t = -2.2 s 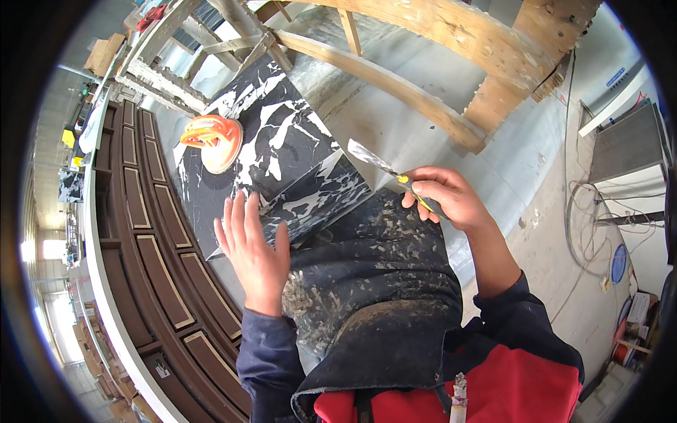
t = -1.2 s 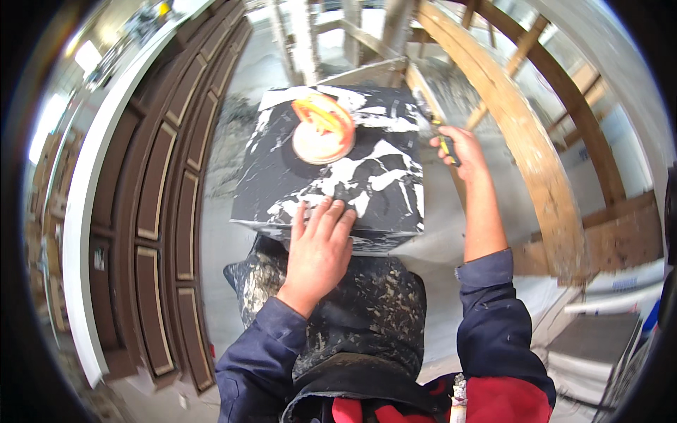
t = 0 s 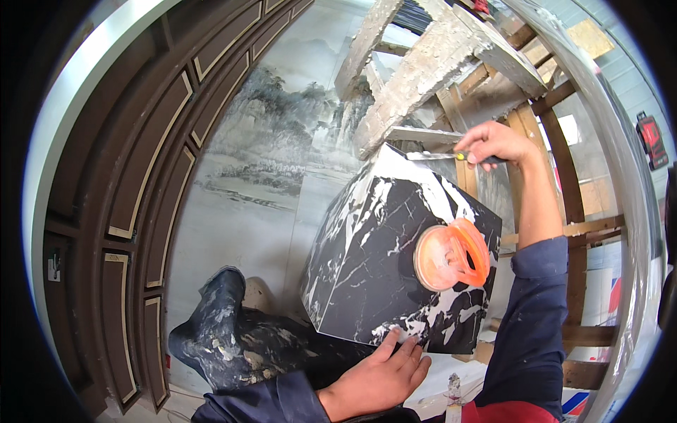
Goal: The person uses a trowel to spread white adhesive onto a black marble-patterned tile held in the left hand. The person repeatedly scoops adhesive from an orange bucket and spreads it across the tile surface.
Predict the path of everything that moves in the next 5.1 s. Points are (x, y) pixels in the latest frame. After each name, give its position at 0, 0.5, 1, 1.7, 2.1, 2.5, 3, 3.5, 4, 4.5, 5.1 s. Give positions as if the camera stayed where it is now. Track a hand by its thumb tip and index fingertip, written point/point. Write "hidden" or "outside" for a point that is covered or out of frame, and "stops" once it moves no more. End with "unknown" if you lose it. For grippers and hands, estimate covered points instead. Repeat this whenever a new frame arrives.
putty knife with black and yellow handle: (453, 157) (427, 109) (416, 153) (464, 298) (445, 350) (467, 361) (470, 385) (455, 368) (475, 335) (484, 339) (484, 316)
left hand: (409, 378)/(425, 356) (410, 387)/(419, 367) (414, 401)/(417, 390) (396, 393)/(400, 386) (376, 386)/(378, 380) (369, 385)/(381, 372) (426, 349)/(456, 339) (446, 334)/(465, 323) (391, 342)/(418, 331) (281, 293)/(259, 255) (291, 280)/(284, 258)
right hand: (471, 158)/(458, 151) (454, 125)/(444, 103) (439, 166)/(432, 141) (473, 334)/(484, 312) (445, 369)/(456, 355) (459, 378)/(463, 370) (455, 392)/(455, 392) (440, 375)/(442, 373) (457, 351)/(463, 336) (467, 342)/(470, 329) (464, 325)/(464, 318)

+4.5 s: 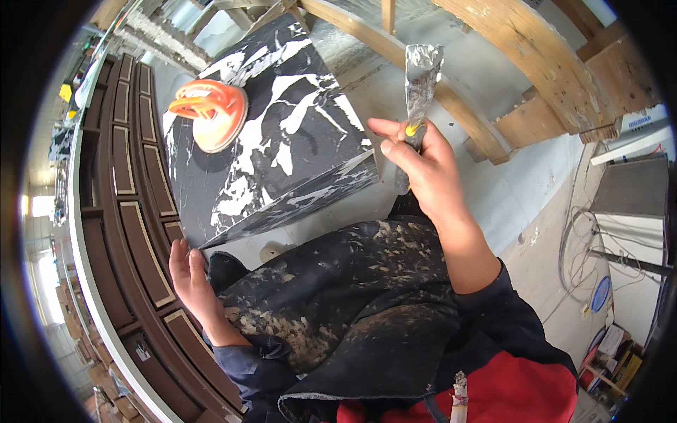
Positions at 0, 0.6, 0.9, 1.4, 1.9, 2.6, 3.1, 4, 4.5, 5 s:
putty knife with black and yellow handle: (416, 116) (385, 91) (381, 95) (365, 63) (332, 22) (352, 18) outside (353, 0) (349, 0) (392, 40)
left hand: (191, 251)/(177, 241) (194, 238)/(197, 227) (193, 239)/(195, 230) (193, 239)/(196, 229) (183, 200)/(191, 186) (181, 132)/(182, 120) (178, 139)/(179, 126) (188, 130)/(192, 123) (187, 131)/(192, 120) (154, 176)/(156, 167)
right hand: (383, 142)/(378, 123) (361, 126)/(367, 118) (358, 130)/(375, 122) (345, 92)/(353, 94) (313, 39)/(321, 43) (337, 29)/(349, 27) (344, 29)/(355, 19) (348, 22)/(359, 15) (344, 23)/(352, 16) (382, 57)/(385, 55)

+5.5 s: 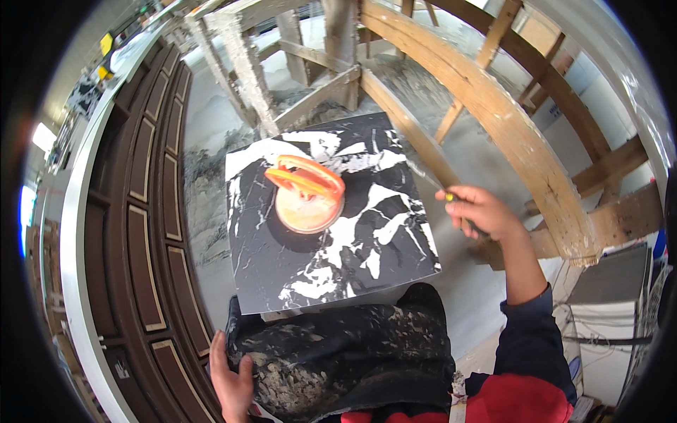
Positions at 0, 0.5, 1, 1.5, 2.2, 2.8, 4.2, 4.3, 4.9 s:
putty knife with black and yellow handle: (442, 190) (426, 99) (279, 124) (242, 112) (237, 185) (232, 270) (408, 304) (449, 287) (426, 287)
left hand: (245, 360)/(221, 334) (252, 357)/(234, 339) (248, 354)/(230, 336) (259, 363)/(238, 344) (261, 370)/(240, 350) (269, 377)/(245, 361) (245, 357)/(234, 344) stops
right hand: (448, 208)/(439, 200) (443, 101)/(426, 96) (298, 119)/(286, 118) (243, 86)/(233, 101) (222, 153)/(222, 172) (245, 251)/(208, 257) (417, 321)/(424, 304) (457, 306)/(464, 288) (434, 302)/(434, 282)

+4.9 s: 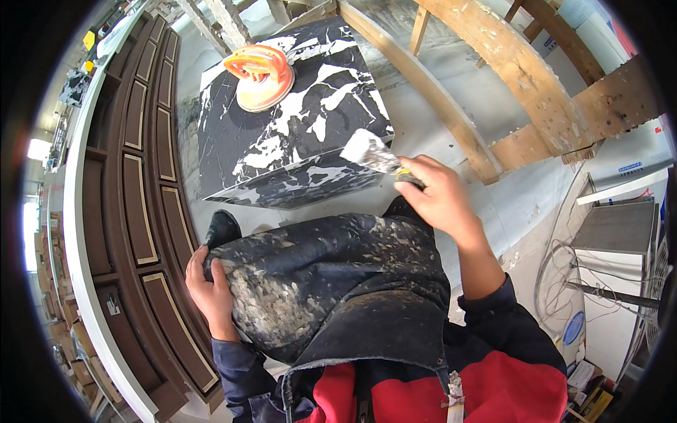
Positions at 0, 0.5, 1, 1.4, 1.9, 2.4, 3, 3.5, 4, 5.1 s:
putty knife with black and yellow handle: (389, 165) (311, 189) (416, 147) (407, 117) (416, 195) (418, 157) (401, 177) (391, 173) (399, 172) (458, 168)
right hand: (401, 184)/(398, 160) (327, 211)/(323, 186) (451, 157)/(424, 139) (443, 130)/(409, 115) (409, 220)/(407, 193) (431, 169)/(425, 163) (408, 195)/(402, 178) (398, 189)/(392, 177) (407, 188)/(403, 174) (440, 181)/(441, 170)

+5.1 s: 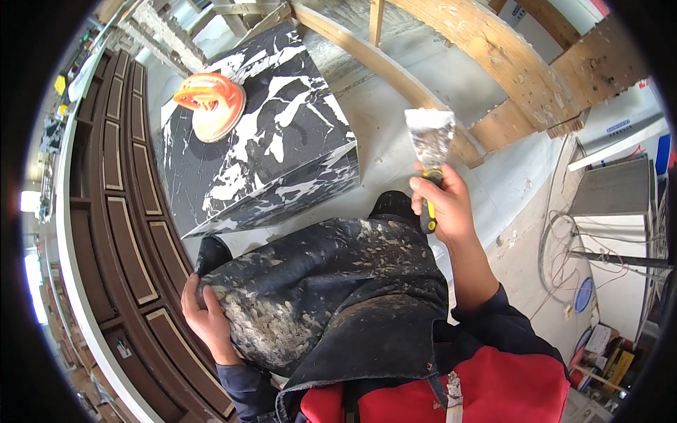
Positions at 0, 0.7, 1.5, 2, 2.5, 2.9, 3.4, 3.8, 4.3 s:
putty knife with black and yellow handle: (432, 162) (396, 180) (343, 60) outside (251, 38) (160, 88) (174, 73) (160, 128) (194, 165)
left hand: (205, 289)/(194, 277) (201, 288)/(191, 277) (214, 297)/(201, 286) (217, 298)/(205, 288) (214, 288)/(201, 276) (216, 297)/(201, 284) (224, 292)/(204, 280) (221, 298)/(201, 285) (223, 303)/(203, 293)
right hand: (414, 179)/(413, 167) (397, 203)/(390, 199) (342, 73)/(339, 79) (342, 1)/(328, 6) (268, 18)/(258, 34) (173, 67)/(162, 84) (182, 64)/(175, 63) (165, 110)/(154, 117) (213, 161)/(180, 150)

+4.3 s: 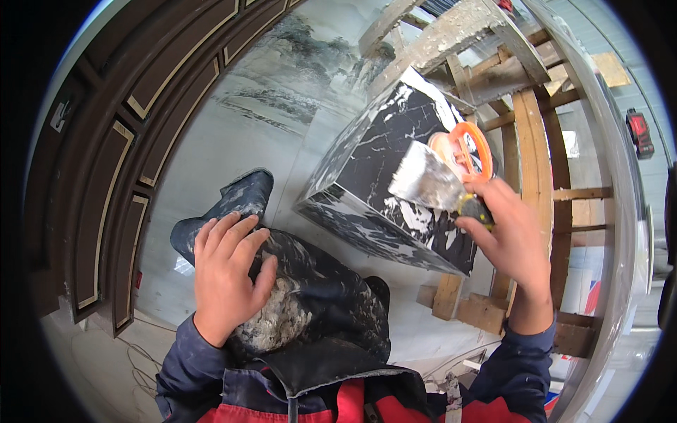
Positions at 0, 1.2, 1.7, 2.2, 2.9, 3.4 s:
putty knife with black and yellow handle: (449, 194) (489, 114) (500, 133) (440, 55) (603, 143) (651, 267)
left hand: (266, 261)/(262, 233) (276, 251)/(273, 220) (281, 223)/(278, 190) (275, 195)/(274, 165) (262, 181)/(264, 166) (163, 253)/(161, 249)
right hand: (466, 221)/(468, 184) (505, 135)/(506, 118) (510, 138)/(500, 134) (458, 62)/(442, 51) (602, 175)/(612, 165) (650, 273)/(645, 276)

